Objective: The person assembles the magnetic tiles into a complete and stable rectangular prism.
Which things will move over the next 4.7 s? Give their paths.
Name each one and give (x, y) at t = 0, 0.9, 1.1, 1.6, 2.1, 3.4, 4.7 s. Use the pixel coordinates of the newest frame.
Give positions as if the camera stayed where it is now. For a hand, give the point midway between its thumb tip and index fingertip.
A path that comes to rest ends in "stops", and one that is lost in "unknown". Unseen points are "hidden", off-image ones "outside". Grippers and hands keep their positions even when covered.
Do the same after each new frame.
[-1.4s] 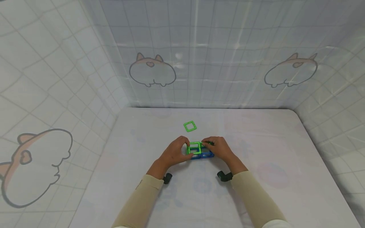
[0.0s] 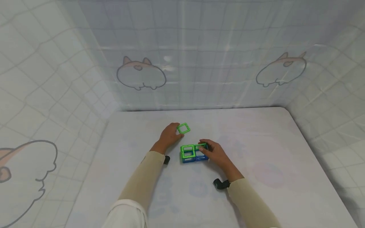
green square magnetic tile: (184, 129) (182, 130) (182, 133) (184, 138) (187, 139) (201, 148) (201, 152)
left hand: (176, 130) (174, 133) (174, 135) (175, 141) (178, 142) (193, 151) (193, 153)
right hand: (195, 146) (201, 152) stops

